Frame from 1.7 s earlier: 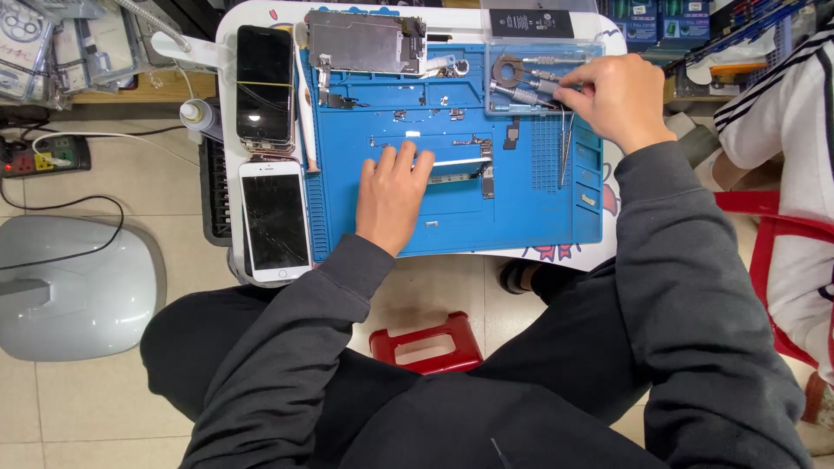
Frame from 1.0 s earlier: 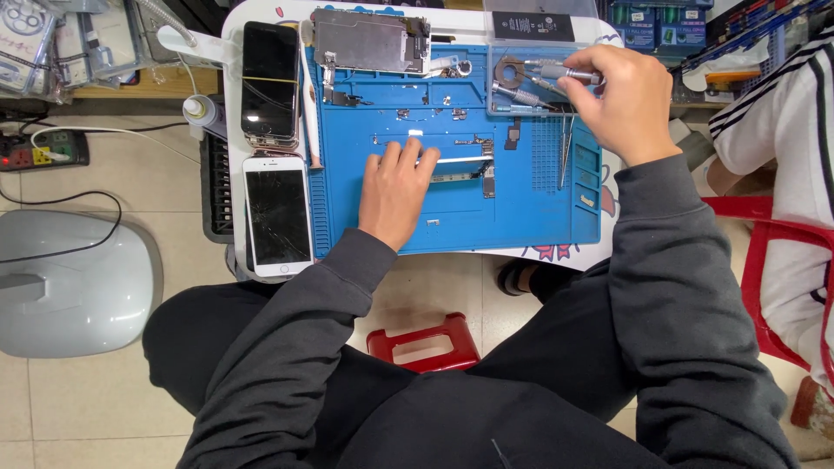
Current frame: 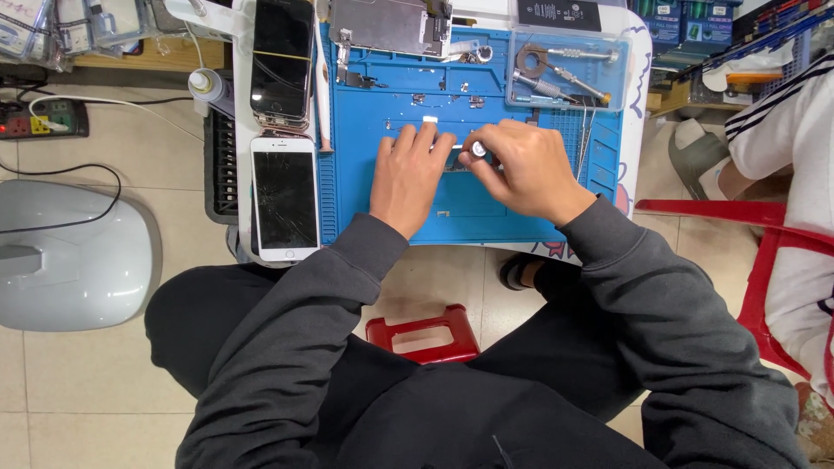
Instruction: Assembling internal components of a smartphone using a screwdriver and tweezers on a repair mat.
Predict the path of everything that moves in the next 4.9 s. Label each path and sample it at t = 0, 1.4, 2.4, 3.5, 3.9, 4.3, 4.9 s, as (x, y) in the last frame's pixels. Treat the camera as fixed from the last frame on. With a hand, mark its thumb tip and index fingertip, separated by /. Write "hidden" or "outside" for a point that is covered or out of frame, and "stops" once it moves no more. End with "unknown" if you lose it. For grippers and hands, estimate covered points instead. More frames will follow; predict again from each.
left hand: (429, 154)/(445, 145) (430, 157)/(447, 142) (430, 157)/(445, 142) (412, 159)/(426, 132) stops
right hand: (466, 151)/(471, 153) (467, 151)/(467, 152) (466, 153)/(460, 150) (459, 141)/(452, 134) (459, 143)/(451, 140) (454, 138)/(442, 128) (457, 135)/(448, 130)

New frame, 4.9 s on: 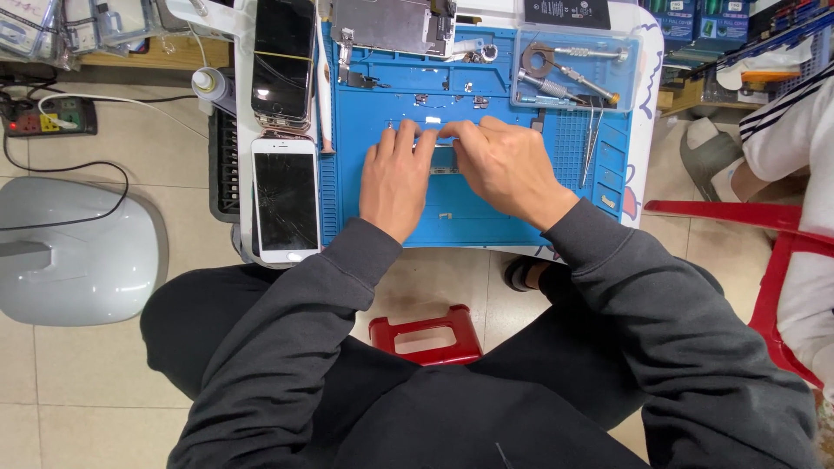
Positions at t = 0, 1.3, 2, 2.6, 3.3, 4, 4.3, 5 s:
right hand: (460, 137)/(450, 132) (455, 139)/(453, 132) (458, 126)/(459, 133) (459, 140)/(447, 129) (453, 140)/(458, 132) (471, 148)/(460, 139) (470, 147)/(463, 144) (476, 136)/(462, 132)

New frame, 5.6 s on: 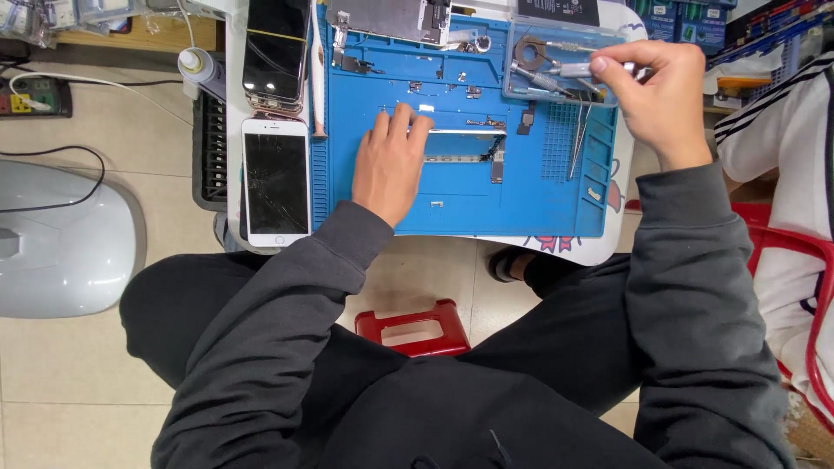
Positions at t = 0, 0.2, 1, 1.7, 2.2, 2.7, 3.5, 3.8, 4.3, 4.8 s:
silver precision screwdriver: (586, 69) (604, 62) (570, 73) stops
curved metal tweezers: (577, 141) (577, 141) (577, 141) (577, 141) (580, 145) (567, 138) (553, 149) (486, 173) (484, 161) (476, 159)
right hand: (594, 58)/(593, 58) (613, 57)/(613, 55) (579, 79)/(581, 68) (592, 88)/(595, 75) (579, 136)/(581, 111) (576, 125)/(558, 112) (557, 136)/(554, 133) (489, 174)/(482, 166) (473, 169)/(471, 166) (466, 164)/(466, 160)

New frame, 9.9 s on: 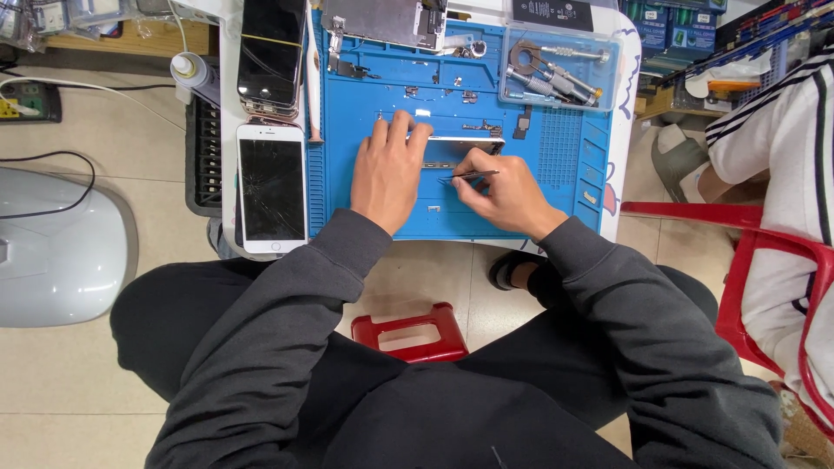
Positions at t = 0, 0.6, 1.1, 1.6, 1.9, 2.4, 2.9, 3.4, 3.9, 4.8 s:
curved metal tweezers: (470, 176) (471, 175) (500, 164) (475, 58) (442, 47) (436, 47) (437, 47) (437, 47) (461, 52) (503, 163)
right hand: (456, 178)/(459, 177) (456, 178)/(457, 176) (463, 168)/(464, 166) (449, 56)/(439, 78) (421, 56)/(422, 78) (420, 59)/(422, 67) (420, 58)/(421, 65) (420, 58)/(421, 65) (435, 45)/(435, 57) (520, 180)/(507, 178)

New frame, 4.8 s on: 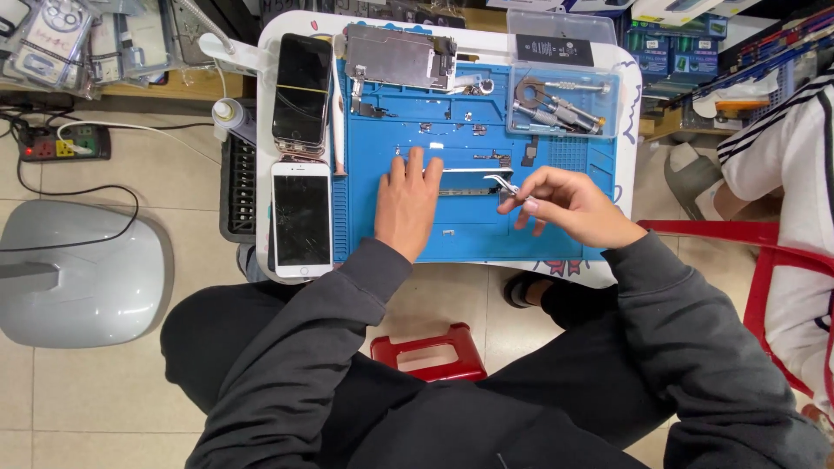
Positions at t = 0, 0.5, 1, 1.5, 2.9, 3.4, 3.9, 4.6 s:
curved metal tweezers: (509, 189) (503, 195) (491, 193) (488, 192) (485, 198) (484, 205) (481, 204) (475, 203)
right hand: (526, 204)/(514, 203) (503, 198)/(499, 195) (494, 194)/(489, 192) (495, 195)/(489, 193) (485, 198)/(485, 199) (478, 206)/(483, 203) (479, 204)/(482, 202) (480, 204)/(476, 201)

